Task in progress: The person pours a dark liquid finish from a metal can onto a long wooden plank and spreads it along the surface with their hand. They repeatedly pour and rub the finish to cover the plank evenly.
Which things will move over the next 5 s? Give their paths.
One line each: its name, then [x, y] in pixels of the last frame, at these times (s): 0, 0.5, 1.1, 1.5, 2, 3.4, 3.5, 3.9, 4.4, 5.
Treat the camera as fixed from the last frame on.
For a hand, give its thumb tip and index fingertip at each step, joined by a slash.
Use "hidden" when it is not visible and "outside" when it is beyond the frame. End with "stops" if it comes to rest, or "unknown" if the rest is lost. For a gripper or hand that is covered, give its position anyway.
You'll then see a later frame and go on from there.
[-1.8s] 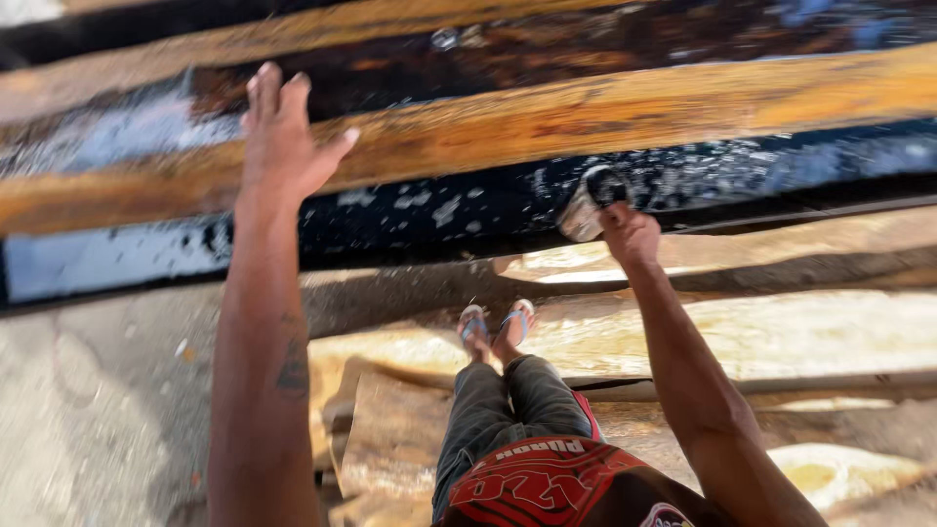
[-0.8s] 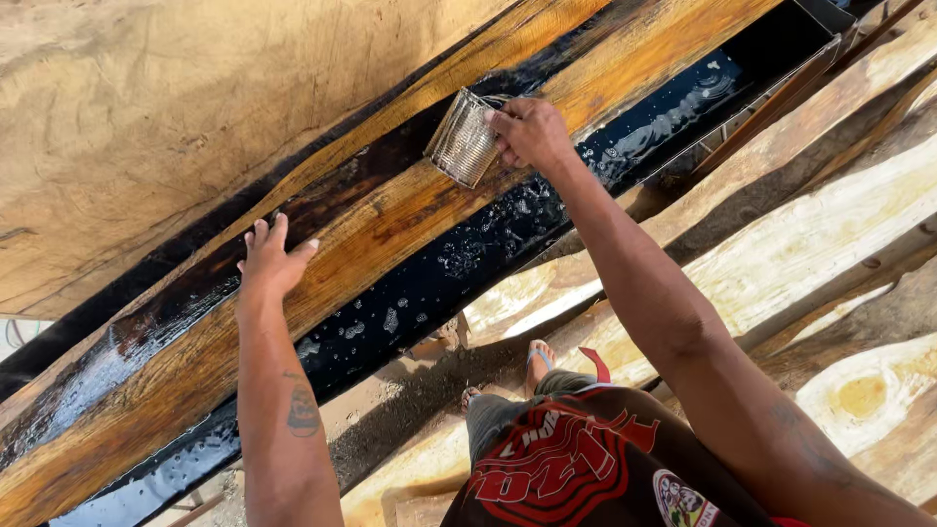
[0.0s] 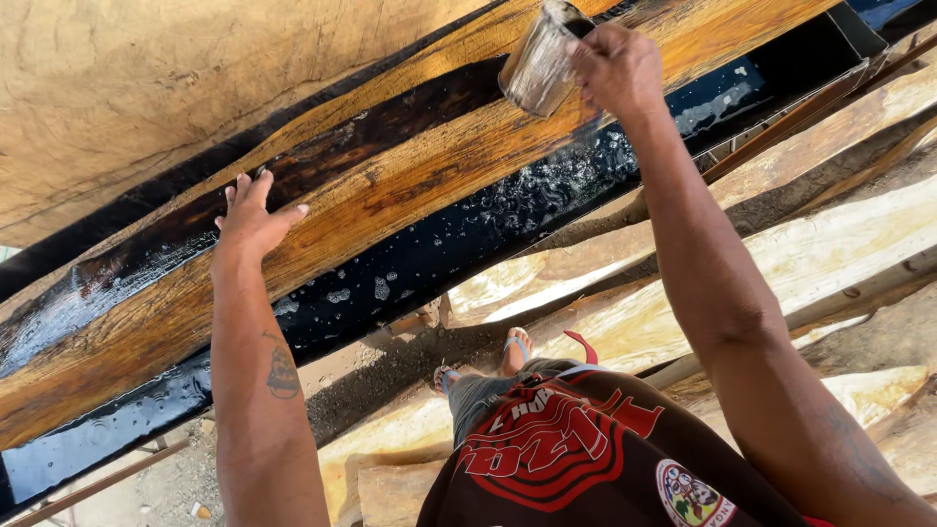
ribbed metal can: [545, 60] [508, 103] [603, 28] [558, 88] [610, 28] [448, 238] [454, 237] [471, 231] [509, 220] [644, 95]
left hand: [305, 210]/[265, 170] [305, 215]/[261, 170] [310, 216]/[265, 171] [311, 217]/[265, 173] [312, 217]/[267, 172] [312, 238]/[258, 190] [310, 239]/[258, 190] [312, 238]/[261, 190] [315, 224]/[264, 176] [443, 136]/[408, 99]
right hand: [574, 47]/[578, 57] [546, 83]/[545, 105] outside/[645, 13] [597, 59]/[598, 76] outside/[668, 15] [453, 218]/[456, 220] [461, 217]/[466, 216] [473, 221]/[479, 229] [513, 223]/[522, 221] [646, 103]/[657, 82]

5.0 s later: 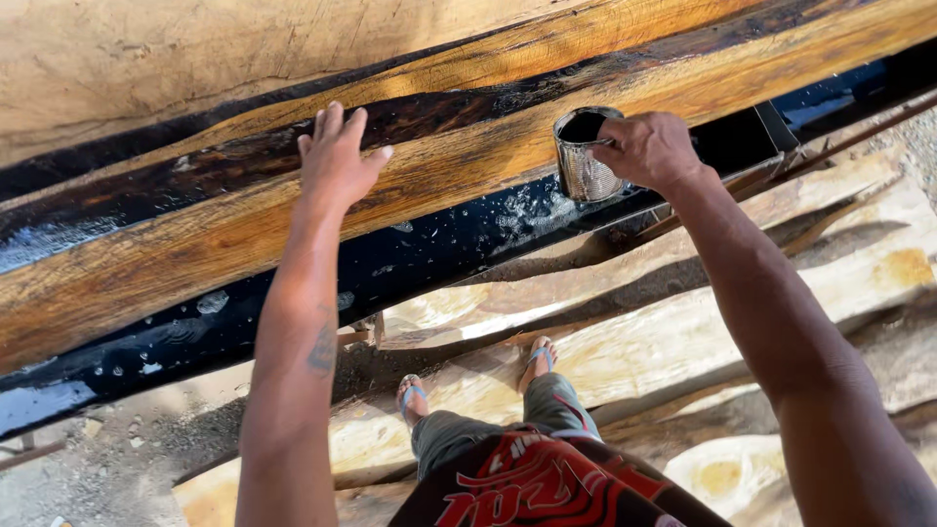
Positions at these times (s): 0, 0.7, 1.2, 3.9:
ribbed metal can: [589, 154] [619, 113] [683, 97] [798, 41]
left hand: [393, 159]/[363, 117] [417, 142]/[380, 116] [417, 145]/[379, 116] [472, 128]/[450, 132]
right hand: [590, 161]/[601, 143] [623, 102]/[627, 87] [686, 84]/[694, 66] [797, 34]/[800, 5]

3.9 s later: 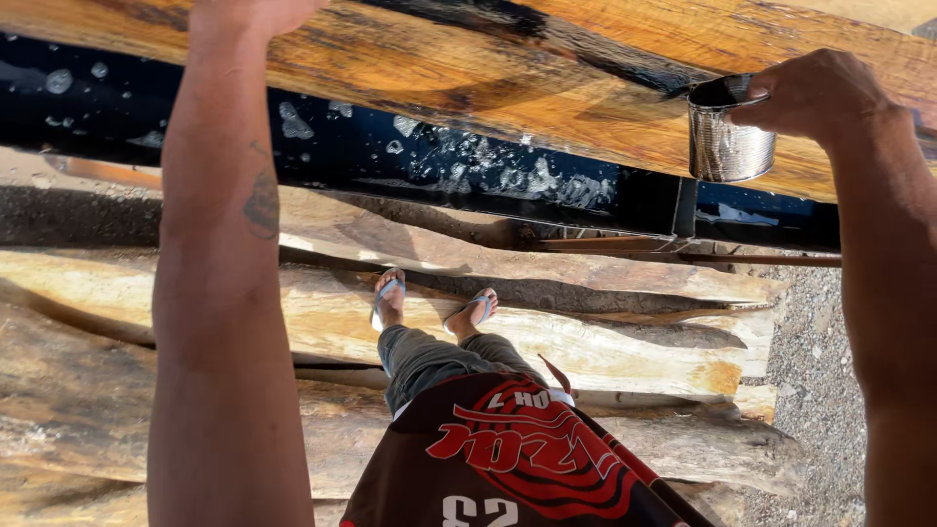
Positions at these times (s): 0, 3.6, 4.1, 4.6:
ribbed metal can: [729, 130] hidden [684, 179] [537, 168]

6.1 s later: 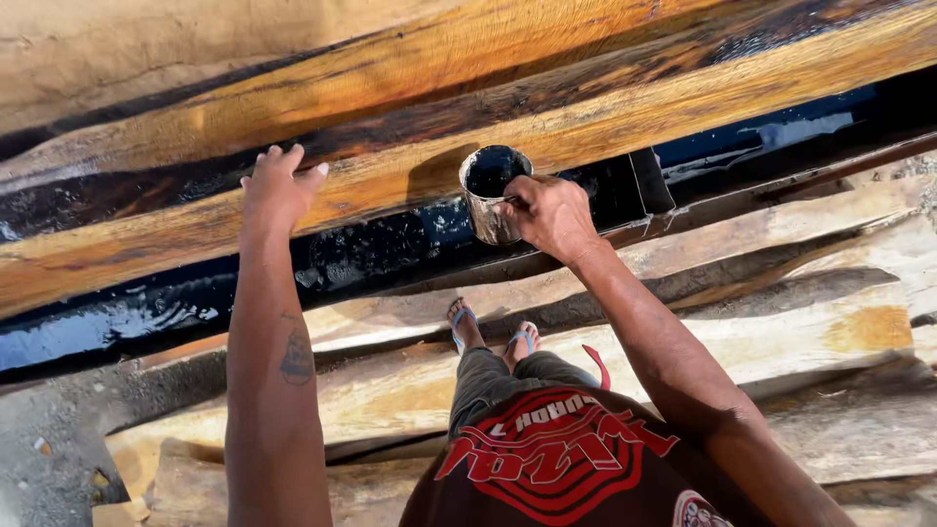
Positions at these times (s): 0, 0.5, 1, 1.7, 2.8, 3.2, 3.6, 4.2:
ribbed metal can: [495, 195] [498, 161] [537, 146] [620, 116] outside outside outside outside
left hand: [326, 166]/[299, 146] [326, 157]/[297, 142] [331, 158]/[302, 142] [410, 137]/[389, 111] [470, 132]/[436, 114] [468, 133]/[435, 116] [463, 138]/[429, 119] [446, 148]/[413, 127]
right hand: [501, 207]/[514, 195] [502, 152]/[522, 154] [557, 132]/[567, 136] [646, 91]/[653, 100] outside outside outside outside

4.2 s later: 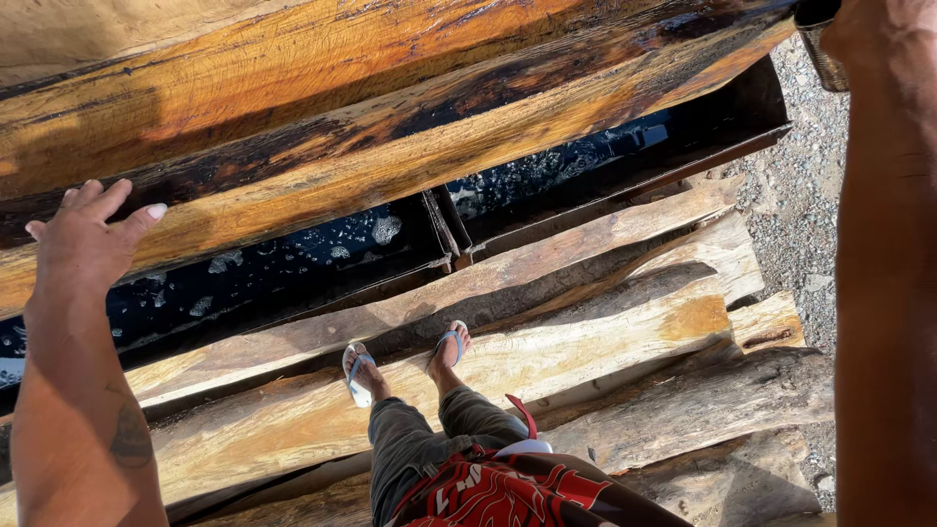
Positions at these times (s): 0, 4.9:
ribbed metal can: [824, 47] [371, 221]
right hand: [830, 31]/[845, 20] [355, 248]/[341, 228]

